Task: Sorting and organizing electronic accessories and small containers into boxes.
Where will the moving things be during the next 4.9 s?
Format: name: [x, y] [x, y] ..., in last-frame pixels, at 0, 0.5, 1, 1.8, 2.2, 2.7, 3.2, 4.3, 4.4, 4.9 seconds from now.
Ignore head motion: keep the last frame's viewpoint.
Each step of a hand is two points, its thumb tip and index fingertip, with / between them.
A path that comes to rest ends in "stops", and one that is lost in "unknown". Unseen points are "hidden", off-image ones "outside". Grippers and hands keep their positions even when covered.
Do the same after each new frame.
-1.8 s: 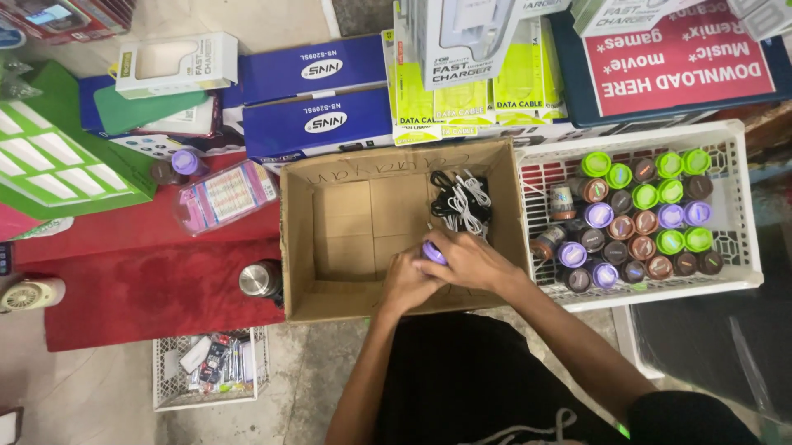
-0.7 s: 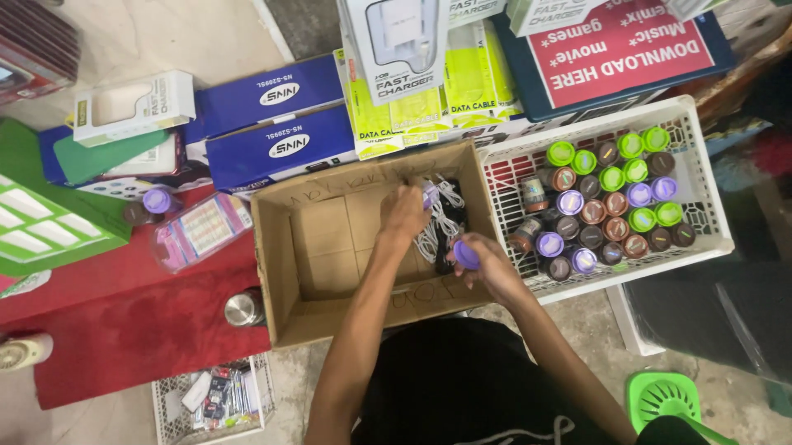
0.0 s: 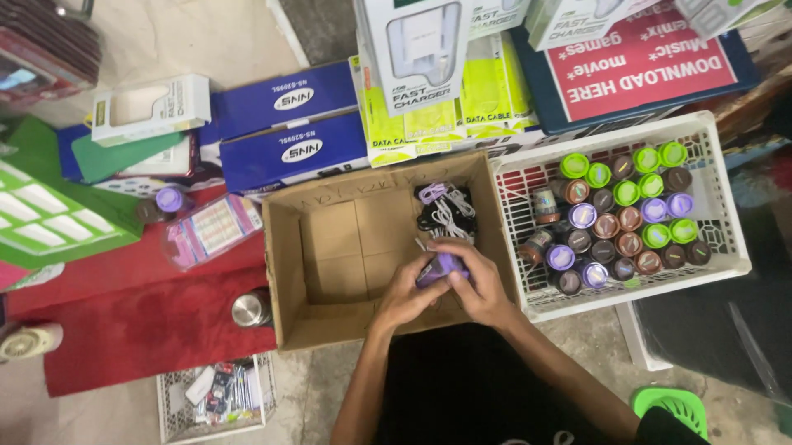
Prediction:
small jar with purple lid: [438, 268] [432, 281] [421, 284] [456, 245] [587, 221] [393, 255] hidden [323, 288] stops
small jar with copper lid: [536, 245] [536, 245] [536, 245] [536, 245] [536, 245] [536, 241] [536, 238] [439, 282] [435, 282] [410, 231]
left hand: [452, 281]/[448, 264] [433, 260]/[443, 250] [410, 246]/[432, 252] [462, 258]/[446, 226] [487, 276]/[474, 247] [407, 267]/[393, 244] [340, 285]/[349, 270] [448, 286]/[440, 272] [441, 287]/[432, 266] [421, 249]/[399, 225]
right hand: [452, 269]/[439, 250] [420, 321]/[437, 243] [423, 310]/[423, 248] [499, 276]/[505, 243] [544, 235]/[563, 204] [499, 245]/[504, 222] [525, 266]/[516, 233] [434, 271]/[437, 261] [436, 260]/[437, 259] [486, 231]/[470, 244]

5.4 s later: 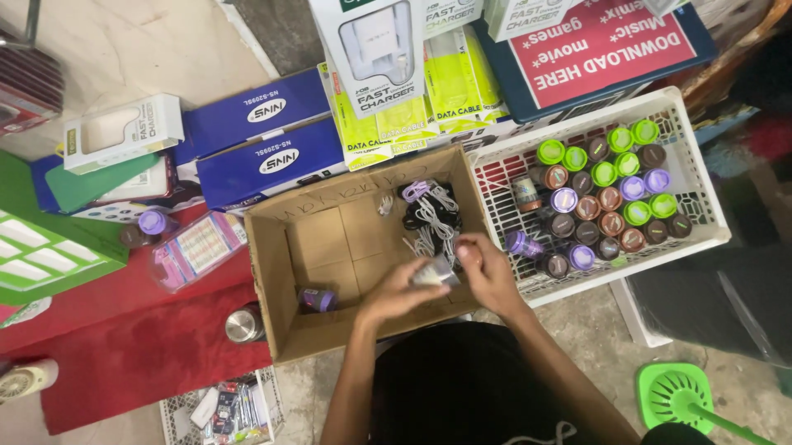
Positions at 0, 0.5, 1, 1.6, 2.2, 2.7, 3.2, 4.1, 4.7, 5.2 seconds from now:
small jar with copper lid: [434, 273] [430, 304] [414, 293] [345, 252] [318, 264] [295, 273] stops
small jar with purple lid: [523, 245] [523, 245] [523, 245] [520, 237] [519, 233] [438, 288] [429, 301] [403, 198] [427, 277] [424, 283]
left hand: [441, 288]/[433, 259] [434, 289]/[441, 276] [403, 267]/[424, 273] [366, 268]/[351, 230] [333, 273]/[314, 243] [456, 295]/[436, 271] [453, 309]/[436, 291] [412, 209]/[398, 211] [436, 280]/[435, 249] [418, 268]/[436, 260]
right hand: [464, 247]/[458, 242] [417, 321]/[412, 271] [413, 324]/[414, 255] [475, 262]/[483, 233] [512, 240]/[523, 219] [432, 301]/[434, 263] [434, 285]/[433, 275] [476, 248]/[466, 251] [420, 317]/[428, 247] [419, 310]/[428, 255]

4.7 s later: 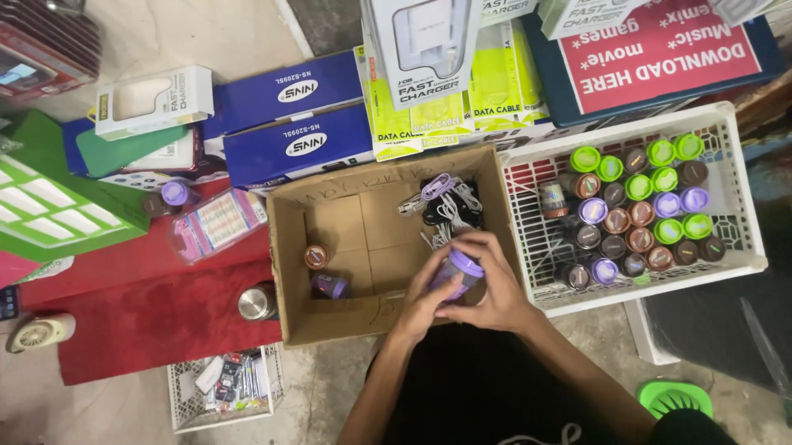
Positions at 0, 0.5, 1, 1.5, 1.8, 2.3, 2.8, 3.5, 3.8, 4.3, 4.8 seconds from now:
small jar with purple lid: [457, 274] [453, 279] [354, 224] [322, 221] [311, 211] [316, 227] stops
small jar with copper lid: [553, 199] [553, 199] [553, 199] [550, 196] [552, 178] [458, 268] [427, 252] [425, 213] [413, 216] [430, 259] [440, 261]
left hand: [459, 277]/[459, 246] [442, 264]/[459, 257] [362, 238]/[357, 214] [336, 219]/[312, 210] [351, 221]/[318, 203] [473, 281]/[464, 268] [443, 263]/[428, 246] [434, 219]/[422, 208] [428, 221]/[411, 203] [429, 271]/[431, 248] [445, 263]/[434, 235]
right hand: [440, 313]/[455, 243] [439, 306]/[456, 252] [499, 254]/[514, 224] [534, 218]/[560, 192] [536, 195]/[564, 181] [453, 276]/[456, 244] [465, 223]/[457, 244] [475, 227]/[480, 218] [467, 233]/[471, 222] [440, 266]/[434, 230] [427, 295]/[444, 234]

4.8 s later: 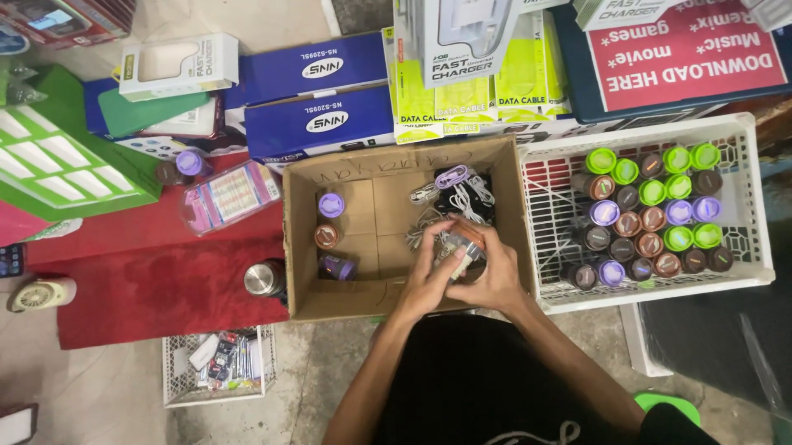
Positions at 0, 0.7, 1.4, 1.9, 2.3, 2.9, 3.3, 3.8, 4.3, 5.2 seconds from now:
small jar with copper lid: [327, 235] hidden hidden [351, 248] stops
small jar with purple lid: [330, 205] [327, 198] [328, 211] [329, 223] stops
small jar with copper lid: [459, 248] [399, 200] [331, 188] [324, 198] stops
small jar with dark brown lid: [583, 276] [583, 276] [583, 276] [583, 276] [596, 259] [597, 232] [474, 256] [444, 250] [452, 195] [469, 281]
left hand: [462, 252]/[452, 224] [344, 207]/[339, 187] [345, 230]/[323, 195] [403, 265]/[397, 247] [421, 266]/[410, 257] [515, 269]/[493, 227] [480, 263]/[465, 247] [460, 260]/[444, 240] [459, 207]/[453, 189] [460, 260]/[469, 240]
right hand: [442, 283]/[463, 223] [393, 214]/[400, 186] [341, 193]/[343, 182] [447, 204]/[440, 196] [577, 268]/[585, 247] [584, 255]/[596, 207] [470, 248]/[478, 229] [502, 208]/[474, 210] [515, 230]/[502, 225] [454, 311]/[469, 250]

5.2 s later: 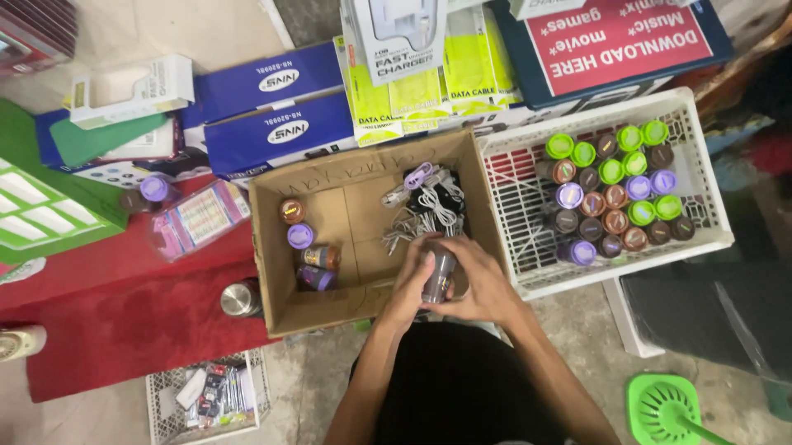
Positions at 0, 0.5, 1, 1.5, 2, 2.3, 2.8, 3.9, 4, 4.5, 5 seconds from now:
small jar with dark brown lid: [437, 272] [340, 215] [316, 184] [315, 197] stops
small jar with purple lid: [580, 253] [580, 253] [576, 250] [588, 229] [450, 282] [431, 271] [413, 200] [440, 270] [437, 270] [348, 234] [324, 225]
coiled purple cable: hidden hidden hidden hidden hidden [432, 269] [416, 199] [385, 188] stops
left hand: [430, 254]/[439, 235] [347, 233]/[338, 204] [318, 193]/[316, 183] [417, 249]/[390, 219] [467, 291]/[447, 275] [445, 282]/[432, 262] [420, 211]/[405, 211] [442, 269]/[430, 231] [441, 268]/[437, 234] [350, 252]/[349, 219] [329, 246]/[326, 216]
right hand: [428, 305]/[438, 243] [499, 250]/[521, 215] [564, 256]/[594, 229] [576, 239]/[601, 220] [448, 276]/[452, 254] [458, 243]/[449, 239] [481, 247]/[473, 243] [436, 299]/[447, 239] [435, 299]/[446, 239] [440, 280]/[456, 221] [548, 227]/[557, 215]

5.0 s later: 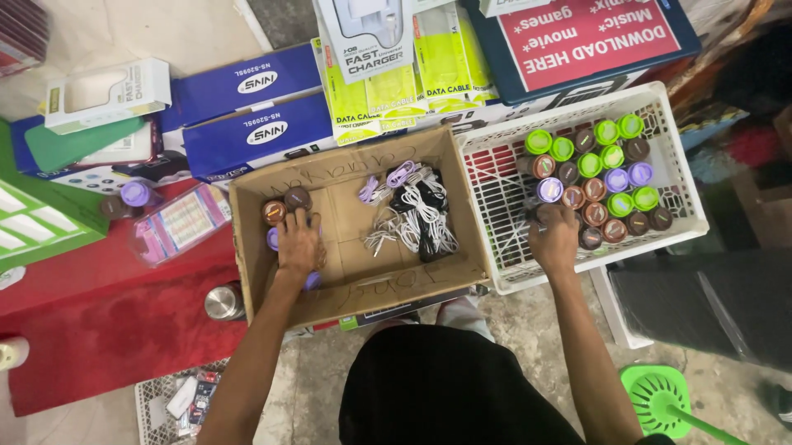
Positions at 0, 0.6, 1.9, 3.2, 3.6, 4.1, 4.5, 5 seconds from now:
small jar with dark brown lid: [546, 216] [541, 205] [395, 211] [428, 266] [426, 268] [402, 260] [396, 249] [416, 237]
left hand: [315, 247]/[312, 216] [375, 258]/[364, 240] [399, 218]/[386, 206] [432, 275]/[435, 247] [433, 278]/[434, 247] [410, 289]/[411, 260] [405, 275]/[393, 237] [327, 280]/[318, 249]
right hand: [532, 222]/[540, 210] [532, 213]/[554, 190] [465, 232]/[452, 232] [411, 294]/[426, 233] [409, 297]/[424, 234] [403, 306]/[394, 246] [401, 272]/[402, 228] [415, 258]/[420, 218]

